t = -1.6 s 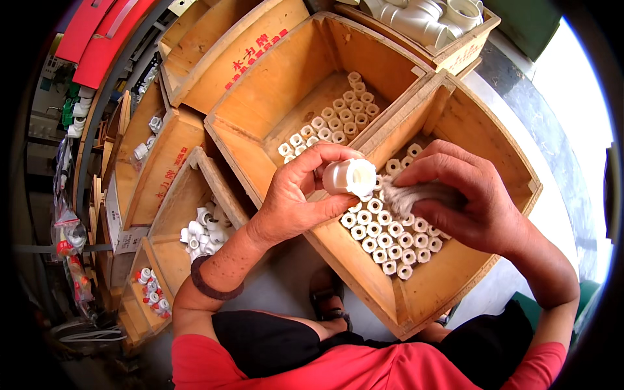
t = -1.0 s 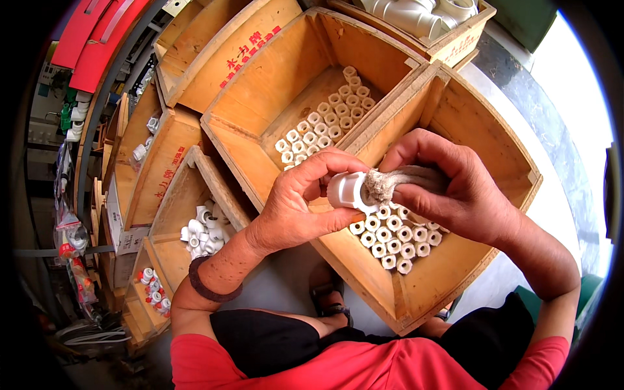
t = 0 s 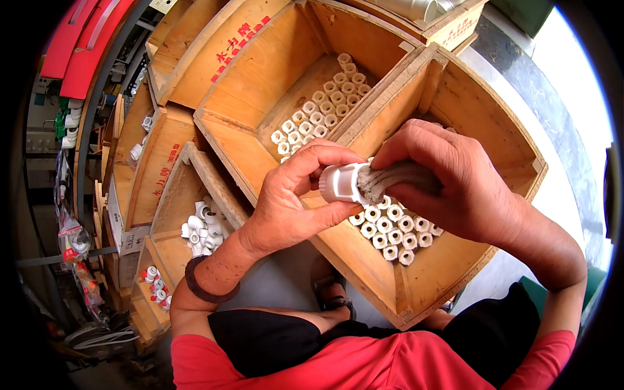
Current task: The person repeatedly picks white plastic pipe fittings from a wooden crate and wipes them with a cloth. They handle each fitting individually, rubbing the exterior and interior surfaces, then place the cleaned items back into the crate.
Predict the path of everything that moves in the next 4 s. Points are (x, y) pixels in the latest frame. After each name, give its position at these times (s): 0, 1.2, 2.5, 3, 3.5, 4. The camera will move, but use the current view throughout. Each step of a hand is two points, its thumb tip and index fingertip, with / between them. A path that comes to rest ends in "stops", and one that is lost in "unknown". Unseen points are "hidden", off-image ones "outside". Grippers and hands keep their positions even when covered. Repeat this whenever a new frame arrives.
white plastic pipe fitting: (343, 183) (363, 174) (360, 190) (360, 196) (360, 184) (360, 198)
off-white cloth: (395, 178) (420, 188) (406, 205) (418, 193) (413, 212) (417, 194)
left hand: (355, 210)/(359, 160) (372, 200)/(374, 156) (377, 218)/(381, 166) (370, 225)/(376, 170) (365, 217)/(369, 162) (370, 230)/(378, 172)
right hand: (401, 193)/(389, 167) (415, 206)/(412, 176) (412, 222)/(404, 190) (419, 208)/(412, 174) (414, 226)/(405, 192) (416, 212)/(410, 180)

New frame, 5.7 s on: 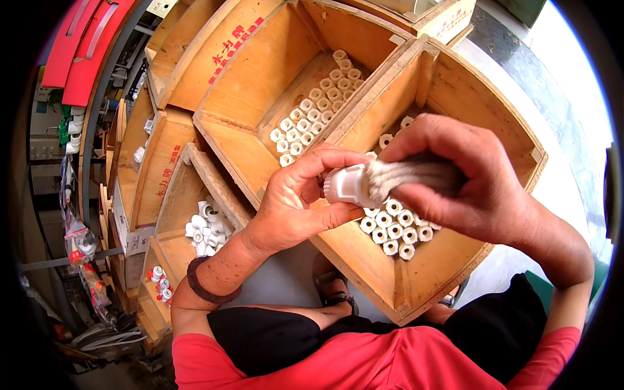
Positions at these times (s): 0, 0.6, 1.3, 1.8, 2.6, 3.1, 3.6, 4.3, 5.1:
white plastic pipe fitting: (347, 185) (345, 182) (348, 186) (361, 186) (352, 183) (352, 186) (351, 185) (354, 186) (360, 180)
off-white cloth: (408, 176) (395, 184) (408, 181) (414, 171) (403, 177) (394, 191) (408, 189) (412, 189) (450, 169)
left hand: (358, 217)/(363, 158) (355, 210)/(360, 154) (351, 202)/(359, 165) (347, 195)/(363, 164) (353, 207)/(357, 159) (357, 207)/(361, 162) (363, 214)/(358, 157) (368, 211)/(360, 159) (362, 206)/(355, 152)
right hand: (406, 193)/(399, 157) (400, 204)/(391, 168) (393, 190)/(391, 171) (399, 181)/(405, 174) (412, 188)/(407, 160) (405, 207)/(400, 178) (405, 206)/(401, 173) (403, 198)/(405, 176) (432, 149)/(432, 142)

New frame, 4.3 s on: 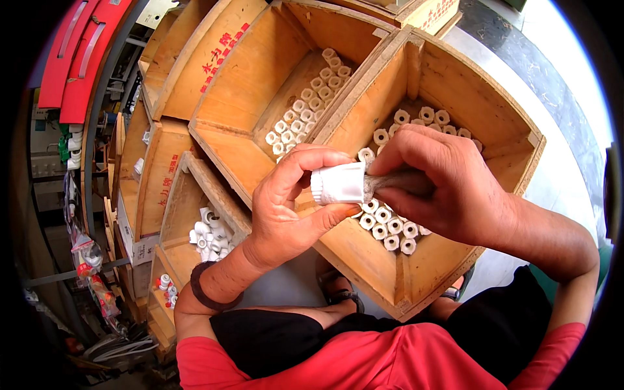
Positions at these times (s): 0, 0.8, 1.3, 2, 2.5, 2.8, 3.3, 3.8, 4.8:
white plastic pipe fitting: (338, 183) (345, 177) (362, 178) (403, 173) (380, 141) (367, 124) (376, 133) (374, 156) (364, 166)
off-white cloth: (398, 182) (438, 160) (436, 166) (472, 135) (441, 109) (425, 90) (434, 91) (428, 111) (416, 99)
left hand: (355, 208)/(342, 156) (347, 203)/(339, 150) (373, 208)/(373, 146) (416, 206)/(406, 138) (394, 160)/(373, 114) (384, 148)/(368, 103) (386, 159)/(371, 111) (382, 188)/(366, 125) (368, 196)/(365, 138)
right hand: (391, 193)/(389, 170) (416, 140)/(419, 133) (423, 182)/(412, 165) (468, 138)/(441, 138) (422, 81)/(400, 84) (417, 91)/(398, 90) (428, 72)/(406, 73) (415, 90)/(394, 94) (410, 109)/(389, 100)

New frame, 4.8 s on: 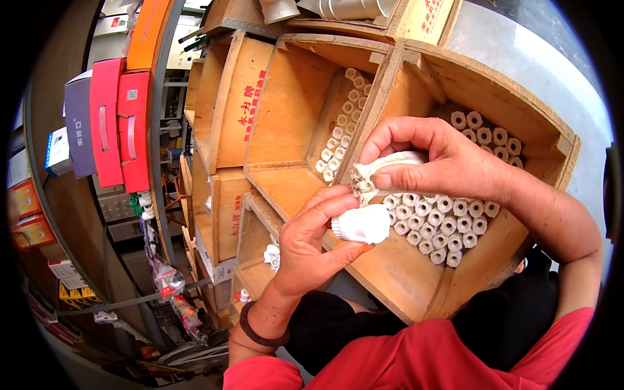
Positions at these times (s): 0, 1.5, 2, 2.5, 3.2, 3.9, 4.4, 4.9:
white plastic pipe fitting: (362, 224) (357, 224) (331, 227) (333, 219) (336, 215) (336, 225) (349, 226) (344, 222)
off-white cloth: (392, 164) (404, 167) (398, 172) (393, 177) (397, 174) (400, 179) (397, 179) (398, 184)
left hand: (369, 248)/(360, 200) (360, 245)/(355, 193) (353, 213)/(349, 199) (364, 209)/(353, 201) (374, 216)/(345, 178) (367, 213)/(362, 198) (383, 222)/(368, 169) (379, 223)/(375, 181)
right hand: (381, 183)/(367, 169) (380, 175)/(374, 173) (377, 187)/(373, 184) (377, 198)/(373, 187) (379, 189)/(374, 187) (378, 191)/(373, 192) (378, 192)/(373, 190) (379, 204)/(372, 199)

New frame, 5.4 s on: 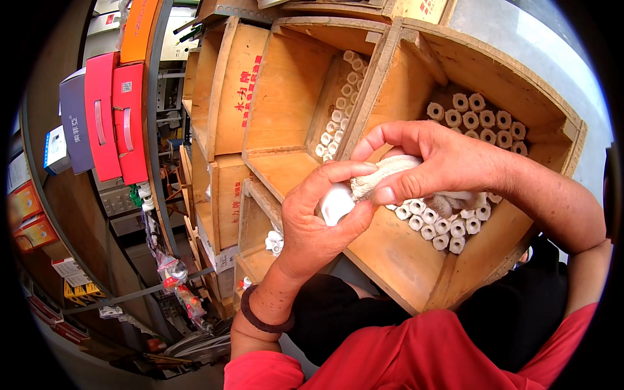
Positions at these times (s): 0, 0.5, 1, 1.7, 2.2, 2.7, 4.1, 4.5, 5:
white plastic pipe fitting: (336, 204) (334, 207) (338, 214) (334, 206) (335, 206) (344, 215) (335, 204) (347, 202) (337, 199)
off-white cloth: (390, 171) (389, 169) (391, 170) (393, 166) (392, 168) (423, 190) (397, 166) (403, 169) (383, 167)
left hand: (369, 203)/(366, 169) (365, 200)/(359, 168) (371, 205)/(364, 170) (368, 202)/(360, 172) (361, 196)/(358, 168) (386, 220)/(373, 165) (361, 192)/(357, 169) (374, 232)/(354, 145) (363, 214)/(344, 166)
right hand: (376, 197)/(360, 168) (375, 195)/(371, 179) (379, 188)/(374, 185) (378, 197)/(368, 181) (381, 195)/(377, 176) (389, 183)/(382, 188) (376, 184)/(373, 176) (381, 166)/(379, 159) (373, 185)/(365, 165)

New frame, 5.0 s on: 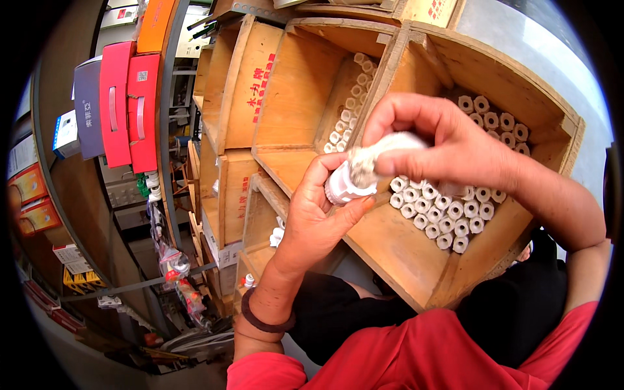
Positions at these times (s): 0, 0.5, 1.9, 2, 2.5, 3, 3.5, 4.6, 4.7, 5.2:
white plastic pipe fitting: (347, 185) (354, 175) (355, 174) (356, 174) (362, 175) (357, 177) (364, 180) (358, 177) (359, 177) (357, 170)
off-white cloth: (392, 151) (396, 153) (392, 164) (392, 164) (382, 167) (381, 174) (402, 157) (395, 174) (400, 171) (404, 162)
left hand: (371, 201)/(354, 155) (375, 197)/(365, 150) (378, 195)/(366, 148) (377, 195)/(365, 148) (375, 189)/(374, 147) (373, 194)/(370, 147) (374, 192)/(371, 151) (375, 195)/(362, 154) (374, 194)/(361, 153) (375, 192)/(361, 146)
right hand: (383, 168)/(375, 150) (395, 159)/(386, 136) (398, 176)/(388, 156) (398, 176)/(389, 157) (401, 177)/(395, 163) (395, 181)/(388, 165) (396, 177)/(392, 145) (402, 183)/(395, 163) (399, 183)/(393, 160) (402, 179)/(396, 150)

